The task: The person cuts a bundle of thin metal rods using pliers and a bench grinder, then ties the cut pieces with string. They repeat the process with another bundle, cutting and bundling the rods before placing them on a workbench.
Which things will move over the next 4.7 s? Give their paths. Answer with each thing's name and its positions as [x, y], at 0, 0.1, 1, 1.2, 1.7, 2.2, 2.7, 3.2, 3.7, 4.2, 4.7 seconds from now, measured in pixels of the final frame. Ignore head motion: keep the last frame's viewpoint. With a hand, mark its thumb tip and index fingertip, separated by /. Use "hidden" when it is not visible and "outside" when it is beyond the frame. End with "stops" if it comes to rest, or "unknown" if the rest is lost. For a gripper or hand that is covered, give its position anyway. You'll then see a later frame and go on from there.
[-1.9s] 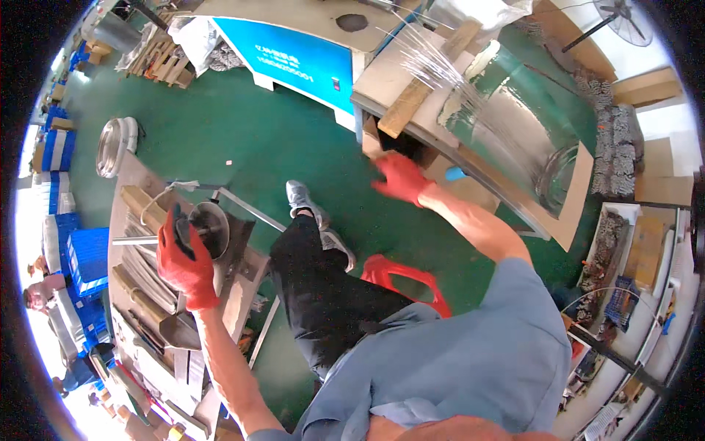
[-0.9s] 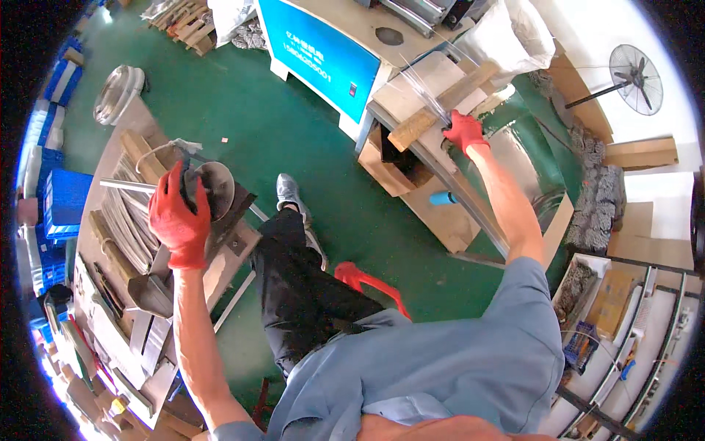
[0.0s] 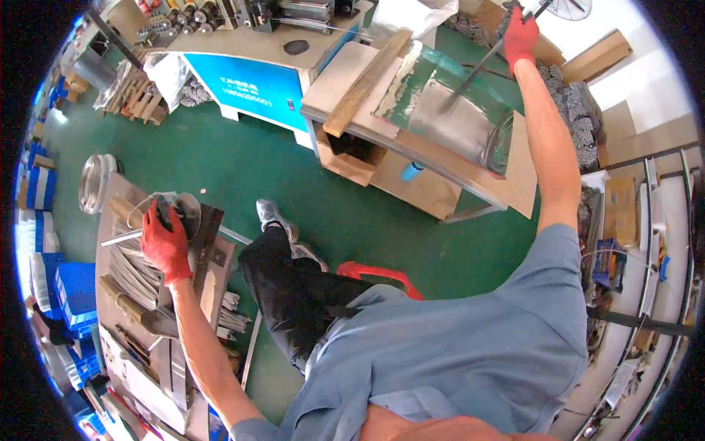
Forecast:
bundle of long thin metal rods: [498, 47] [500, 54] [494, 64] [513, 50] [379, 175] [250, 81] [106, 155] [120, 189] [117, 156] [119, 142] [119, 155]
left hand: [168, 207]/[154, 197] [166, 209]/[153, 198] [167, 203]/[150, 195] [163, 201]/[134, 189] [384, 215]/[331, 180] [249, 182]/[241, 156] [112, 230]/[110, 216] [123, 232]/[127, 225] [116, 175]/[120, 172] [117, 160]/[121, 158] [117, 171]/[122, 169]
right hand: [513, 8]/[515, 9] [516, 16]/[518, 20] [500, 34]/[496, 40] [538, 8]/[524, 15] [440, 47]/[431, 81] [233, 93]/[219, 83] [167, 1]/outside unknown

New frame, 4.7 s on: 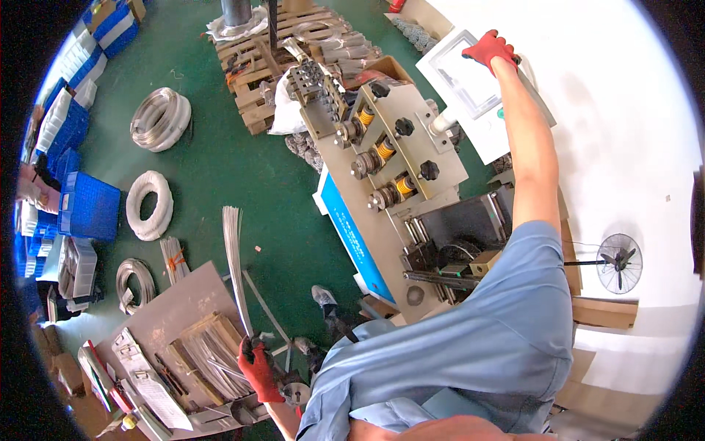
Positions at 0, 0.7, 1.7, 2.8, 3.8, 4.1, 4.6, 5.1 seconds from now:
bundle of long thin metal rods: [236, 276] [242, 269] [243, 284] [200, 344] outside outside outside outside
left hand: [257, 345]/[257, 337] [260, 335]/[260, 328] [269, 336]/[262, 328] [245, 381]/[232, 371] outside [187, 440]/[174, 435] [177, 423]/[168, 415] [179, 429]/[177, 426]
right hand: [467, 53]/[496, 35] [502, 107]/[509, 58] [517, 90]/[510, 53] [455, 71]/[446, 44] unknown

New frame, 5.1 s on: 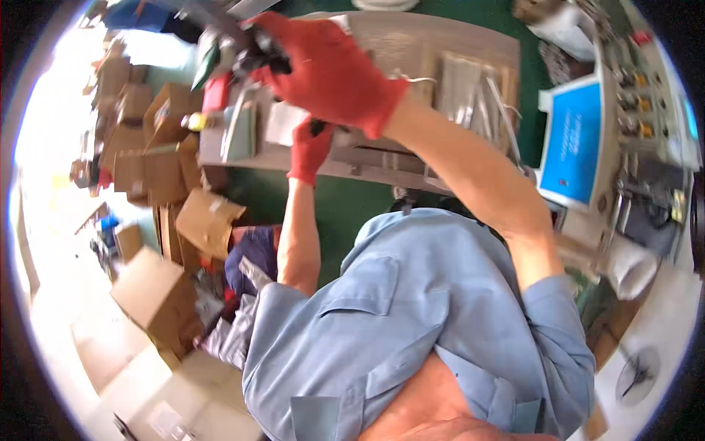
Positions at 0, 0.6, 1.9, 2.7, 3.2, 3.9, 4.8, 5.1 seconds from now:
bundle of long thin metal rods: [262, 57] [287, 98] [299, 98] [307, 100] [298, 114] [302, 101] [516, 122] [517, 170]
left hand: [329, 125]/[328, 122] [331, 142]/[331, 135] [341, 130]/[335, 119] [342, 130]/[336, 118] [336, 132]/[333, 121] [338, 133]/[337, 120] [427, 126]/[431, 122] [454, 168]/[450, 167]
right hand: [248, 76]/[253, 31] [255, 120]/[243, 88] [251, 93]/[219, 63] [249, 106]/[215, 56] [255, 128]/[203, 102] [265, 102]/[214, 69] [552, 138]/[544, 122] [540, 176]/[538, 172]

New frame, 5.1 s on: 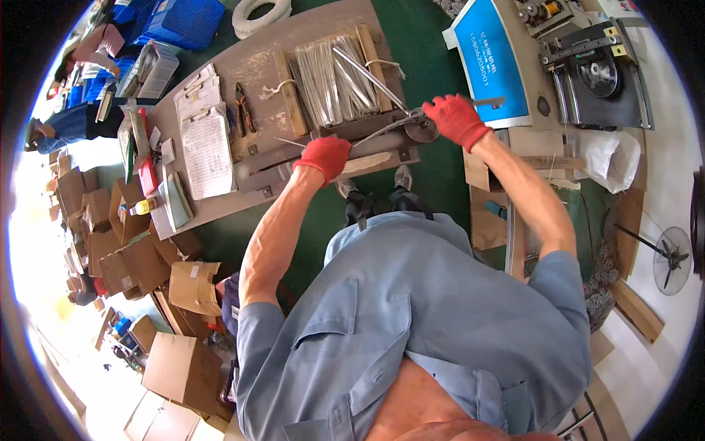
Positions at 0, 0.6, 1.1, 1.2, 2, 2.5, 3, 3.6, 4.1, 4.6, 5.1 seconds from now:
bundle of long thin metal rods: [408, 119] [431, 121] [425, 126] [424, 127] [423, 125] [420, 125] [395, 131] [396, 132] [403, 131] stops
metal bender lever handle: [370, 77] [370, 77] [370, 77] [370, 77] [370, 77] [370, 77] [373, 73] [425, 53] [475, 127] [408, 178] [377, 182]
left hand: [340, 149]/[340, 150] [380, 140]/[379, 134] [383, 140]/[387, 130] [382, 141]/[386, 131] [384, 145]/[386, 131] [385, 138]/[385, 132] [380, 144]/[382, 132] [377, 146]/[376, 136] [375, 142]/[375, 133] [388, 144]/[387, 134] [388, 141]/[387, 131]
right hand: [436, 112]/[433, 109] [460, 117]/[459, 114] [465, 121]/[460, 116] [462, 123]/[456, 117] [446, 126]/[443, 121] [446, 129]/[446, 122] [426, 121]/[411, 106] [442, 127]/[413, 97] [453, 142]/[450, 117] [419, 166]/[437, 170] [402, 150]/[400, 151]

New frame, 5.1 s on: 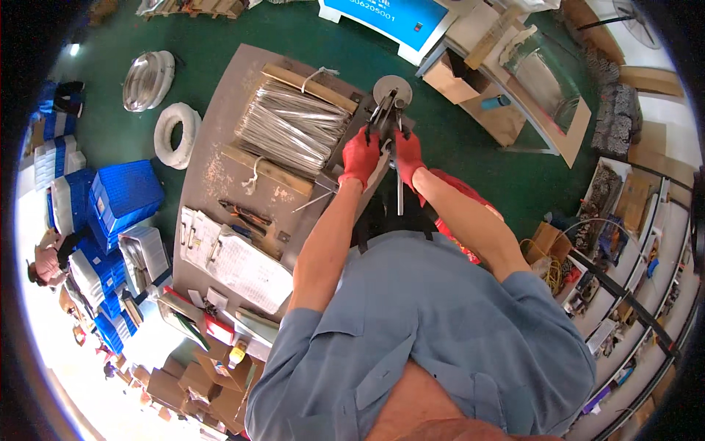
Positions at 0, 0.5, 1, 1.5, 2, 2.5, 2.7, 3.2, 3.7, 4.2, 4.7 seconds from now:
bundle of long thin metal rods: [381, 114] [379, 119] [393, 116] [308, 124] hidden hidden hidden hidden hidden hidden hidden
metal bender lever handle: [400, 171] [381, 179] [431, 158] [431, 106] [437, 95] [437, 95] [437, 95] [437, 95] hidden hidden hidden
white string: [316, 75] [316, 75] [316, 75] [316, 75] [316, 75] [311, 89] [313, 84] [268, 84] [247, 135] [259, 125] [258, 119]
left hand: [377, 133]/[367, 126] [376, 142]/[366, 127] [398, 142]/[383, 133] [289, 126]/[303, 110] [302, 132]/[308, 113] [265, 179]/[269, 189] [262, 167]/[272, 170] [253, 140]/[251, 135] [288, 124]/[285, 117] [273, 113]/[283, 119] [268, 114]/[276, 115]
right hand: [393, 129]/[391, 131] [399, 130]/[394, 132] [425, 125]/[423, 129] [429, 106]/[431, 89] [344, 110]/[339, 100] [318, 74]/[324, 78] [314, 59]/[316, 61] [271, 77]/[265, 73] [255, 131]/[247, 125] [289, 115]/[264, 108] [279, 104]/[277, 98]

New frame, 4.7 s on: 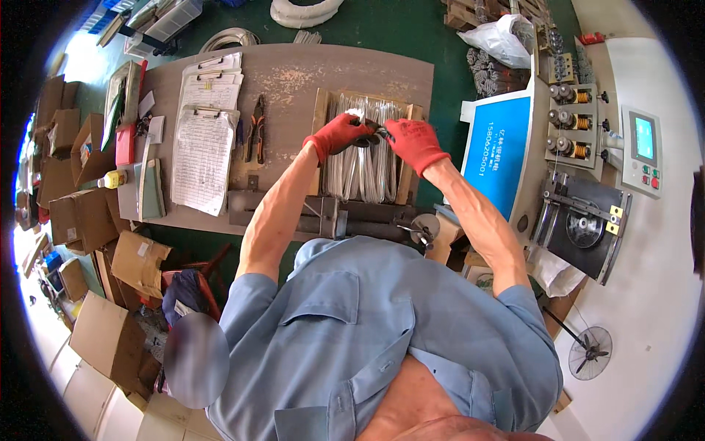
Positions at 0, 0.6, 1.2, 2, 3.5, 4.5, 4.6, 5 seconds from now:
white string: [369, 123] [370, 110] [366, 111] [367, 132] [369, 154] [350, 143] [350, 143] [340, 118]
left hand: [375, 128]/[374, 133] [367, 131]/[363, 119] [367, 130]/[361, 116] [339, 142]/[336, 135] [282, 124]/[291, 147] [283, 122]/[270, 124] [342, 151]/[328, 150] [359, 133]/[349, 130]
right hand: [387, 136]/[392, 131] [385, 127]/[379, 95] [378, 130]/[376, 118] [397, 133]/[396, 132] [399, 177]/[401, 179] [366, 148]/[377, 151] stops

